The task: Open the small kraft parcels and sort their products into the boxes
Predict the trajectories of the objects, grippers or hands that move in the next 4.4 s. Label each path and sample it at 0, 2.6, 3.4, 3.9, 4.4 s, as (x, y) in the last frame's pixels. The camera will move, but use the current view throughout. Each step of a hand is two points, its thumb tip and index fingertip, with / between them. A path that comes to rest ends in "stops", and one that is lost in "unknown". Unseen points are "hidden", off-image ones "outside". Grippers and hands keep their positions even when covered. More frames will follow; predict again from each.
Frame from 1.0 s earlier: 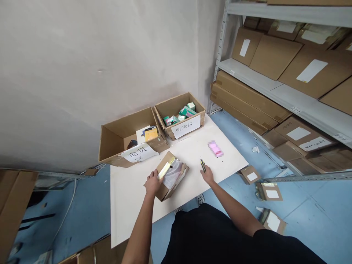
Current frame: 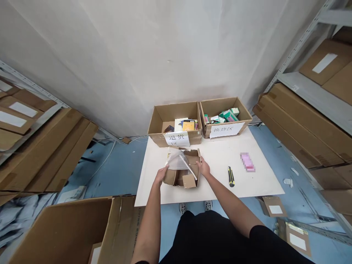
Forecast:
kraft parcel box with open flaps: (182, 169) (152, 172) stops
white foam wrapping sheet: (179, 161) (154, 166) stops
pink, white and green book: hidden (199, 171) (198, 168) (198, 153) (192, 132)
left hand: (169, 164)/(171, 170) (193, 176)/(192, 173) (198, 171)/(196, 168) (191, 159)/(189, 156) (192, 146)/(188, 135)
right hand: (197, 161)/(200, 155) (208, 180)/(207, 173) (203, 166)/(203, 164) (210, 154)/(208, 150) (203, 145)/(201, 137)

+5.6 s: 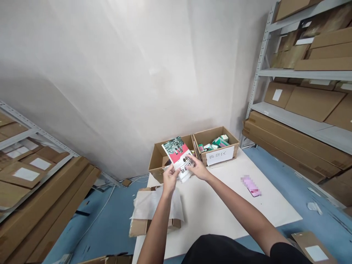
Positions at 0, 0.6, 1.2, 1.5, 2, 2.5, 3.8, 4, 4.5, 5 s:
kraft parcel box with open flaps: (154, 213) (154, 213) (154, 213) (154, 213) (160, 211) (158, 211) (159, 221) (161, 220) (166, 221) (166, 225)
white foam wrapping sheet: (154, 205) (154, 205) (154, 205) (154, 205) (160, 201) (155, 199) (162, 198) (161, 195) (158, 204) (157, 207)
pink, white and green book: (180, 158) (186, 162) (188, 153) stops
left hand: (182, 168)/(180, 159) (177, 171)/(174, 162) (172, 152)/(169, 147) (158, 177)/(157, 173) (147, 243)/(146, 230) (144, 217)/(145, 211) (143, 227)/(145, 220) (143, 226)/(146, 219) (153, 229)/(155, 225) (154, 210)/(156, 207)
right hand: (187, 165)/(186, 156) (198, 163)/(198, 156) unknown

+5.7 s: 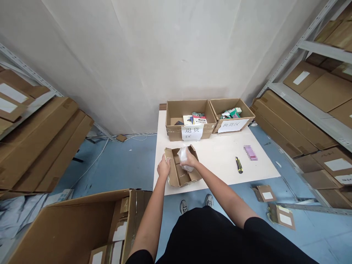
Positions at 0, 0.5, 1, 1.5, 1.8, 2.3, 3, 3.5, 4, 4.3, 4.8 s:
kraft parcel box with open flaps: (182, 167) (181, 166) (191, 161) (216, 160) (256, 175) (306, 218) (278, 223) stops
white foam wrapping sheet: (185, 158) (185, 160) (192, 164) (238, 166) (305, 191) outside hidden hidden hidden hidden hidden
left hand: (169, 159)/(165, 155) (177, 181)/(173, 173) (189, 182)/(191, 181) (232, 184)/(233, 184) (288, 201)/(288, 203) outside (285, 187)/(293, 181) (196, 180)/(197, 169) (116, 250)/(107, 242) outside (119, 246)/(112, 244)
right hand: (181, 165)/(183, 153) (191, 177)/(192, 164) (205, 177)/(202, 177) (249, 187)/(245, 186) (311, 220)/(305, 214) outside (299, 195)/(302, 186) (209, 173)/(206, 164) (130, 220)/(118, 219) (111, 228)/(98, 229) (120, 216)/(112, 217)

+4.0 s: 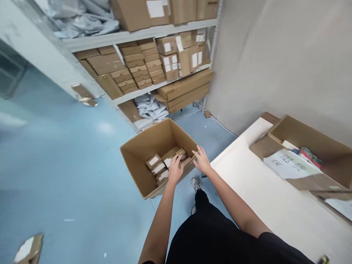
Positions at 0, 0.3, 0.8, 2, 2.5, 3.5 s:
small taped kraft parcel: hidden (185, 166) (185, 166) (185, 159) (173, 148) (253, 178)
left hand: (182, 163)/(182, 155) (166, 159)/(164, 152) (170, 163)/(168, 158) (183, 164)/(180, 157) (168, 155)/(167, 143) (244, 177)/(253, 171)
right hand: (195, 159)/(192, 151) (182, 151)/(179, 145) (181, 150)/(177, 147) (189, 160)/(183, 155) (180, 148)/(171, 141) (253, 191)/(260, 178)

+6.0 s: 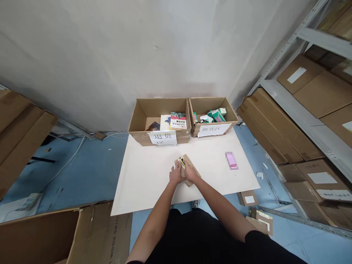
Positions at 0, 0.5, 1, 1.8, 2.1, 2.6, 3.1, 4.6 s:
yellow and black utility knife: (183, 163) (183, 164) (185, 167) (205, 172) (201, 161) (208, 173) (207, 176) (204, 159)
left hand: (186, 179)/(181, 162) (186, 179)/(182, 162) (186, 178)/(182, 162) (189, 177)/(182, 164) (185, 180)/(179, 171) (187, 178)/(187, 168) stops
right hand: (185, 171)/(184, 160) (185, 174)/(185, 161) (187, 179)/(187, 165) (200, 176)/(207, 169) (196, 165)/(201, 160) (203, 170)/(205, 174) (203, 174)/(206, 179) (200, 159)/(201, 160)

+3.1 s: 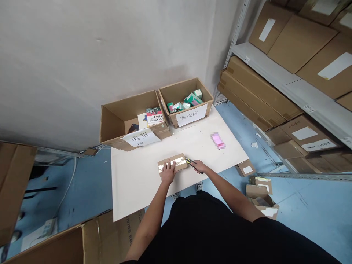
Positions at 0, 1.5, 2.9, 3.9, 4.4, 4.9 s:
yellow and black utility knife: (192, 164) (187, 148) (188, 156) (168, 165) (148, 176) (150, 160)
small taped kraft parcel: (172, 164) (171, 164) (174, 163) (157, 166) (141, 174) (156, 172)
left hand: (176, 170)/(175, 161) (177, 170)/(173, 161) (174, 168)/(169, 162) (158, 178)/(155, 169) (141, 182)/(136, 166) (157, 178)/(151, 163)
right hand: (189, 163)/(193, 167) (184, 149)/(186, 150) (181, 159)/(187, 158) (165, 160)/(164, 163) (144, 171)/(143, 173) (151, 163)/(152, 161)

